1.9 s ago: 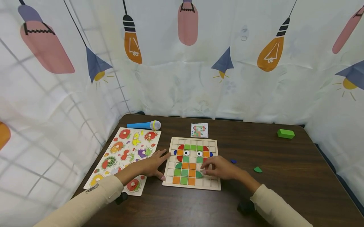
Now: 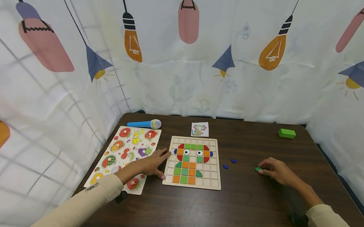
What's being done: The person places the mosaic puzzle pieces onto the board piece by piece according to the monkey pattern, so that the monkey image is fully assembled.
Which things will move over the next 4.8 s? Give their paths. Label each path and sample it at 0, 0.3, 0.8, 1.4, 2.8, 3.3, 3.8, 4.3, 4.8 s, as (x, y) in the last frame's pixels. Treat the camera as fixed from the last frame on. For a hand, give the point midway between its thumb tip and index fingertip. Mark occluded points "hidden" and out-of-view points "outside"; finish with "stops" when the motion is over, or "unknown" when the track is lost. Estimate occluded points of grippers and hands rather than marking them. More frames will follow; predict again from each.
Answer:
green quarter-circle puzzle piece: (258, 169) (258, 170) (255, 166) (220, 164) (169, 178) stops
right hand: (255, 171) (255, 172) (251, 168) (215, 167) (165, 182) (164, 181) (166, 179) (194, 169) (221, 167)

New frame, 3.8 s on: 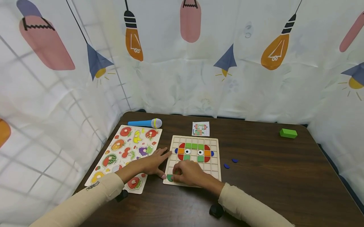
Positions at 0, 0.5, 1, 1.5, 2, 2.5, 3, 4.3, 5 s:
blue semicircle puzzle piece: (226, 166) (227, 166) (227, 166) (226, 166) (225, 167) (200, 163) (175, 168) (170, 170) (169, 170)
right hand: (167, 178) (195, 168) (222, 167) (221, 167) (219, 170) (194, 167) (168, 171) (165, 172) (206, 162)

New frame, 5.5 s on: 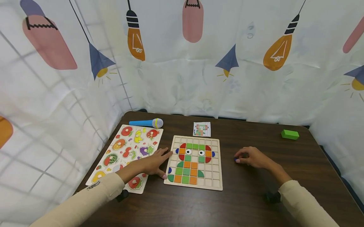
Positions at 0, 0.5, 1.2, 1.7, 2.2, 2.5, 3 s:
blue semicircle puzzle piece: (236, 161) (235, 161) (230, 160) (200, 160) (178, 163) (174, 165) (174, 164)
right hand: (231, 161) (231, 162) (224, 162) (194, 162) (173, 164) (167, 164) unknown

